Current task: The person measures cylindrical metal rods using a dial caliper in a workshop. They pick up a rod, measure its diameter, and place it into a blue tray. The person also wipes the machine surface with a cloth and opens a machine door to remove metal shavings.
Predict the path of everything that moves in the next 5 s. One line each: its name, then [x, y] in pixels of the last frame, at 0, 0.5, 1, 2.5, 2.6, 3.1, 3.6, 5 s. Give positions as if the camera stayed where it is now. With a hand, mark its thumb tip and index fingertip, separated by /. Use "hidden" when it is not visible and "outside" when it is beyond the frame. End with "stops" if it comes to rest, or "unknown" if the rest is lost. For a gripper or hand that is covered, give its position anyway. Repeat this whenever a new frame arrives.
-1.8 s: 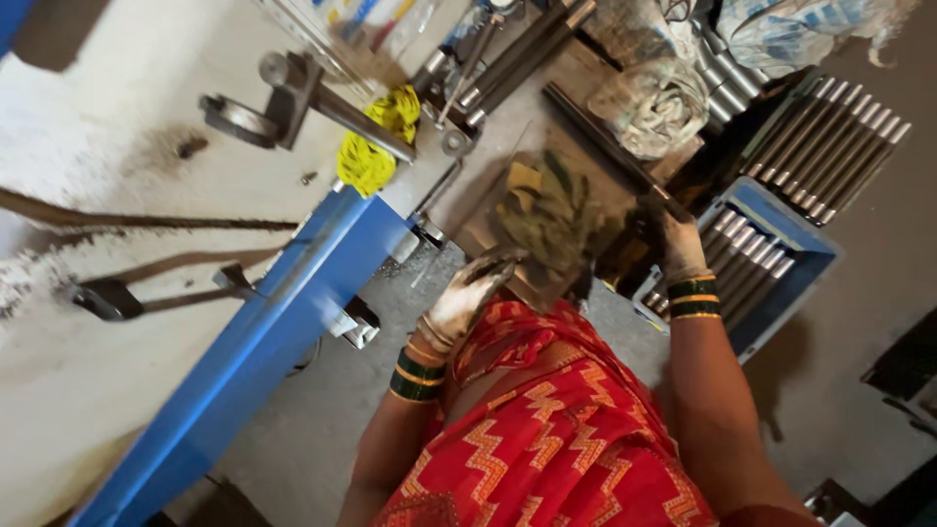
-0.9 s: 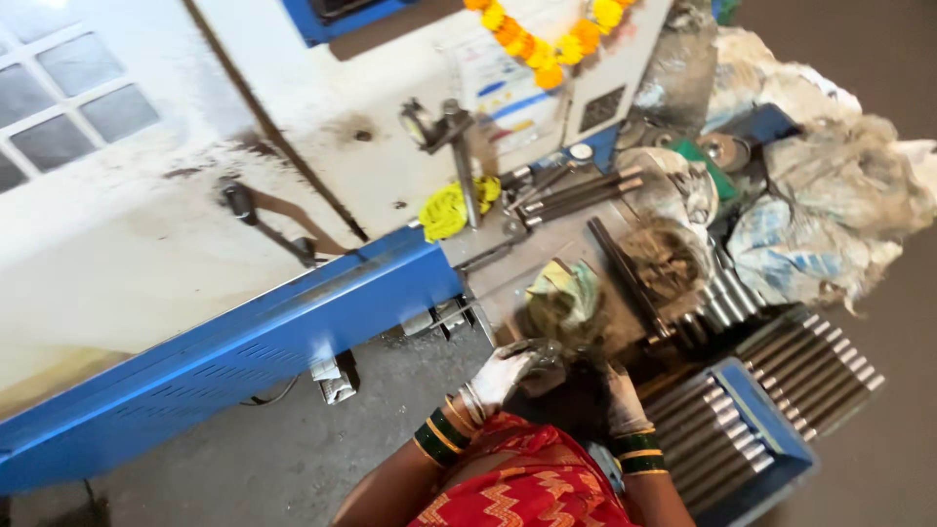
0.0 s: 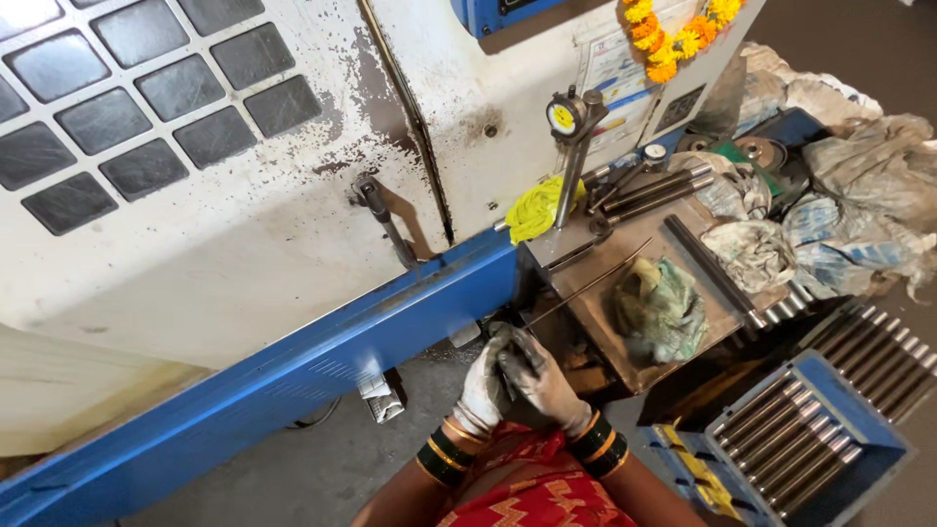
green and yellow cloth rag: [657, 309] [657, 309] [657, 309] [535, 255] [536, 241] [566, 308] [565, 287] [579, 293]
left hand: [502, 346]/[516, 340] [466, 338]/[478, 338] [454, 336]/[465, 342] [354, 233]/[302, 234] [356, 234]/[304, 232] [332, 231]/[305, 231] [347, 219]/[301, 226] [326, 226]/[304, 216]
right hand: [504, 361]/[500, 331] [504, 353]/[505, 318] [535, 350]/[533, 344] [555, 297]/[557, 274] [547, 273]/[548, 255] [591, 325]/[588, 307] [552, 306]/[555, 303] [602, 316]/[606, 291]

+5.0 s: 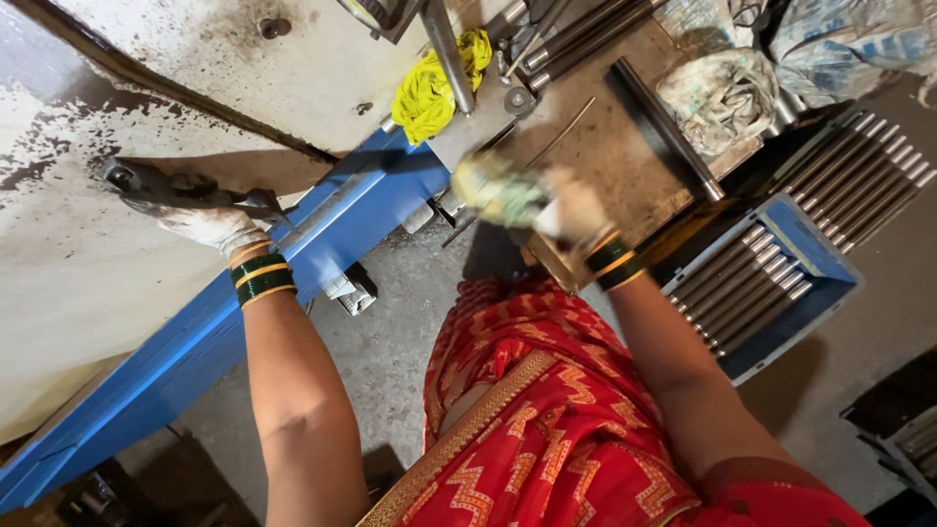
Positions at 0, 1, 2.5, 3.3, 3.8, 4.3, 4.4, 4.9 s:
green and yellow cloth rag: [498, 190] [577, 116] [563, 158] [558, 159] [557, 153] [563, 150] stops
left hand: [130, 191]/[106, 172] [118, 198]/[107, 165] [145, 164]/[152, 166] [161, 153]/[201, 145] [172, 152]/[148, 138] [143, 160]/[155, 132] [142, 162]/[152, 133] [179, 145]/[177, 155]
right hand: [527, 211]/[532, 178] [580, 168]/[583, 131] [583, 207]/[603, 185] [557, 219]/[537, 206] [553, 216]/[555, 206] [528, 219]/[534, 210] [529, 221]/[536, 211] [532, 229]/[539, 211]

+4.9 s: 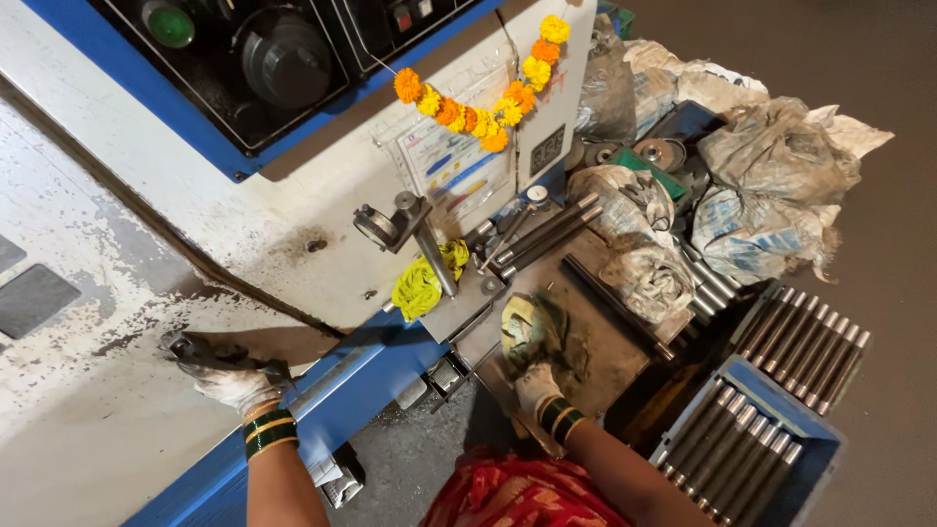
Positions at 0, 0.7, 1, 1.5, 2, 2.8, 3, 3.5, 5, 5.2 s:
green and yellow cloth rag: [534, 331] [537, 335] [534, 350] stops
left hand: [217, 335]/[212, 343] [238, 342]/[235, 342] [268, 345]/[243, 323] [286, 333]/[263, 310] [298, 327]/[280, 309] [291, 345]/[279, 321] [276, 342]/[289, 317] [309, 342]/[293, 315] [252, 337]/[278, 306] [251, 339]/[277, 308]
right hand: [515, 401]/[520, 384] [515, 402]/[527, 384] [474, 403]/[481, 375] [275, 307]/[266, 302] [174, 259]/[163, 228] [61, 260]/[40, 256] [61, 261]/[23, 258] [49, 253]/[29, 252] [41, 265]/[4, 268] [43, 265]/[2, 266]

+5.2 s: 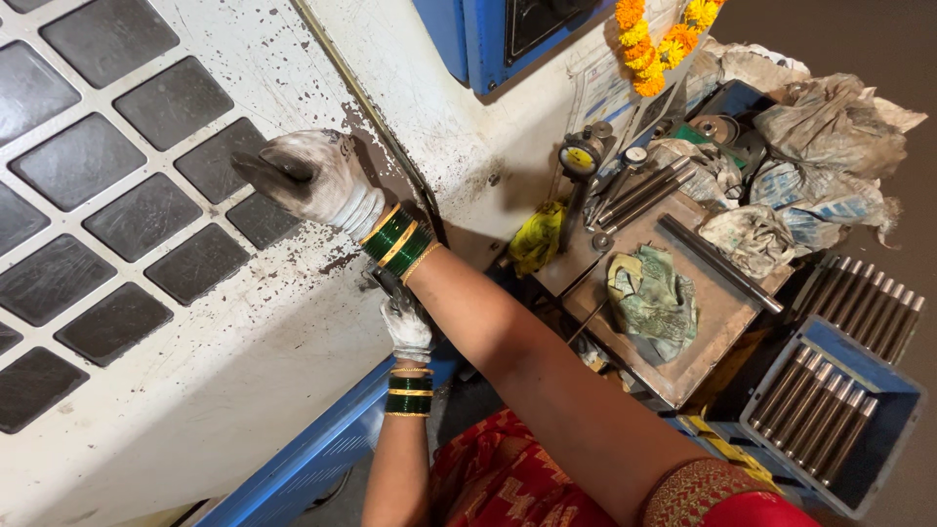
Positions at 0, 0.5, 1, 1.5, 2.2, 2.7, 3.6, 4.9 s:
left hand: [378, 284]/[404, 254] [382, 284]/[403, 254] [392, 283]/[408, 255] [397, 285]/[405, 258] [389, 287]/[408, 256] [388, 290]/[410, 259] [388, 286]/[405, 258] [432, 291]/[414, 264]

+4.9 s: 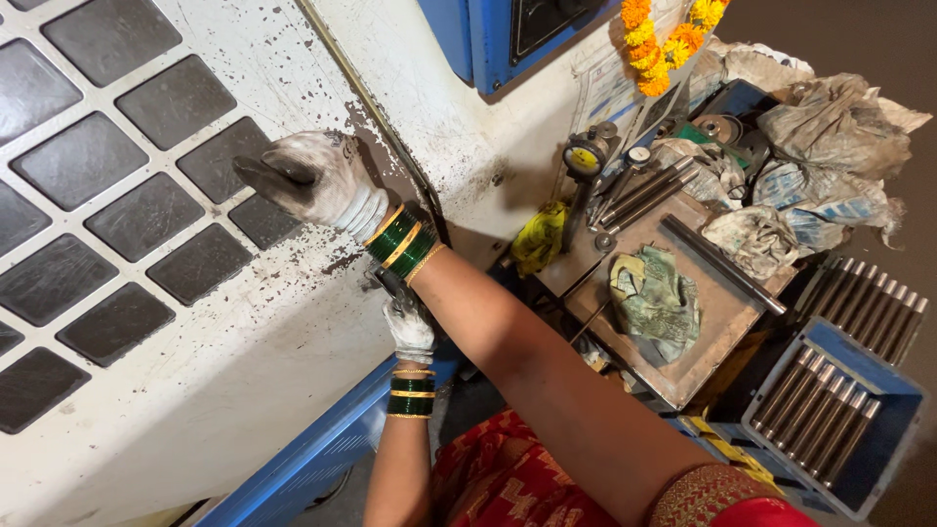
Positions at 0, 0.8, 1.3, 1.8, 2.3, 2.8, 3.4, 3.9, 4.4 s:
left hand: [434, 291]/[416, 263] [414, 281]/[425, 273] [418, 277]/[430, 276] stops
right hand: [254, 184]/[241, 174] [259, 173]/[253, 172] [273, 166]/[283, 175] [269, 168]/[264, 164] [266, 170]/[262, 165] [266, 169]/[267, 167] stops

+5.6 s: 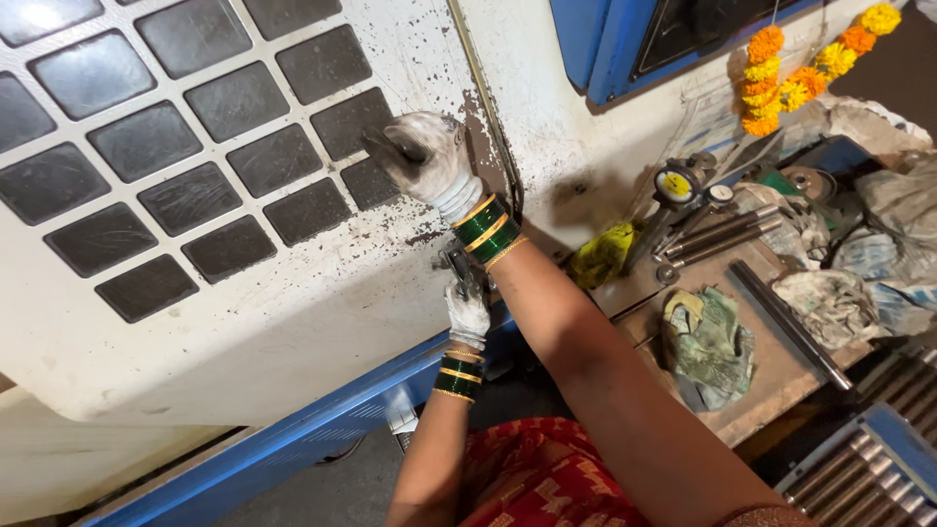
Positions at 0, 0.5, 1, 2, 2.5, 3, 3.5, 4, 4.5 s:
left hand: [481, 275]/[477, 257] [458, 265]/[470, 267] [449, 264]/[452, 261] [447, 268]/[429, 235] [438, 253]/[428, 246] [442, 250]/[428, 249] [438, 251]/[444, 254] [445, 265]/[421, 238] [434, 250]/[425, 261]
right hand: [377, 149]/[382, 150] [384, 134]/[387, 133] [540, 201]/[545, 199] [554, 194]/[562, 177] [552, 198]/[561, 172] [555, 193]/[562, 179] [550, 198]/[559, 178] stops

